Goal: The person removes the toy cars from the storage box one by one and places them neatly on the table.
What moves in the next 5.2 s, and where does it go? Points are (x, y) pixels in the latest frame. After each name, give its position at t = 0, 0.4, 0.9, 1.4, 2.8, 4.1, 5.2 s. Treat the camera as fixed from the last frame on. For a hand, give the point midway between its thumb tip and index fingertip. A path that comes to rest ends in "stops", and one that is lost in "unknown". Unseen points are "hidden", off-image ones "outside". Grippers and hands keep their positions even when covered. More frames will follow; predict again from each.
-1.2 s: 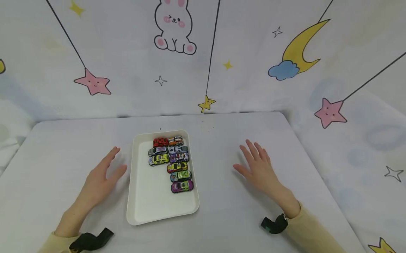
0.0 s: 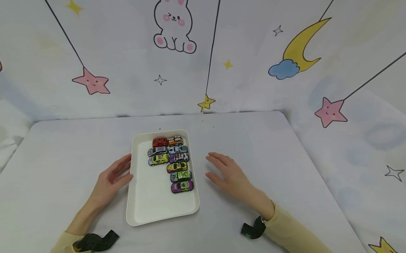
purple and green toy car: (182, 186) (182, 186) (182, 186) (182, 188) (181, 189) (192, 164) (209, 151)
right hand: (208, 167) (197, 176) (185, 186) (187, 190) (186, 191) (198, 166) (214, 152)

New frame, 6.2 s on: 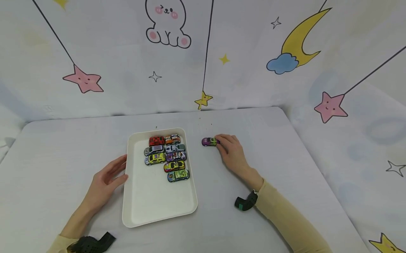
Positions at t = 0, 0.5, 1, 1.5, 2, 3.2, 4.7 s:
right hand: (217, 141) (218, 139) (218, 139) (222, 139) (215, 144) (186, 169) (184, 179)

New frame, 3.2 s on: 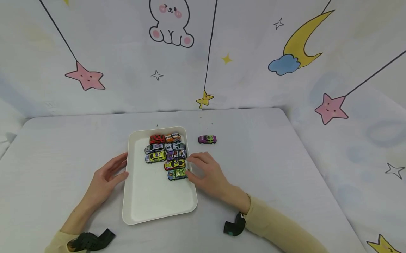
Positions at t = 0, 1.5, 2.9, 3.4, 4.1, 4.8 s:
green and blue toy car: (178, 174) (179, 176) (176, 176) (176, 175) (180, 167) (198, 153)
right hand: (187, 168) (184, 177) (181, 177) (181, 175) (186, 168) (204, 153)

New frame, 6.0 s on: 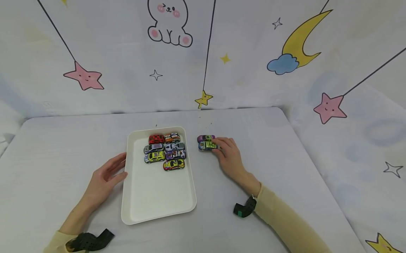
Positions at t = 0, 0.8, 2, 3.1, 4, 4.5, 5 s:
right hand: (213, 145) (213, 147) (213, 147) (214, 145) (218, 142) (199, 157) (182, 170)

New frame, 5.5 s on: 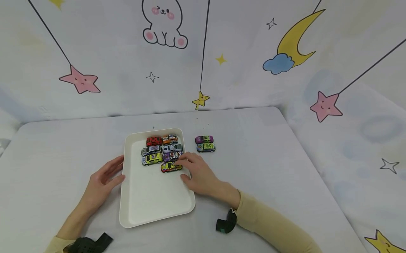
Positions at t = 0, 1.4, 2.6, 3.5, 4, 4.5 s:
yellow and red toy car: (171, 167) (171, 175) (170, 173) (171, 167) (178, 159) (194, 155)
right hand: (179, 171) (177, 176) (176, 175) (179, 169) (186, 161) (201, 155)

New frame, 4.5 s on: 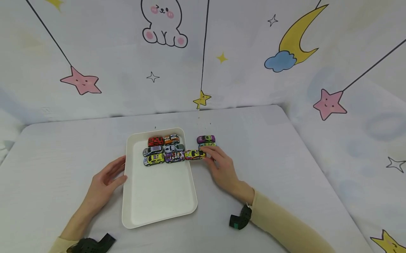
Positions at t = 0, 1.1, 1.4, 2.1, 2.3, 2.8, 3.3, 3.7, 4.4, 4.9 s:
yellow and red toy car: (195, 155) (206, 154) (206, 155) (206, 156) (207, 156) (207, 155) (208, 155) stops
right hand: (203, 154) (212, 152) (212, 154) (210, 157) (210, 157) (212, 155) (212, 155) (212, 154) (195, 160) (183, 166)

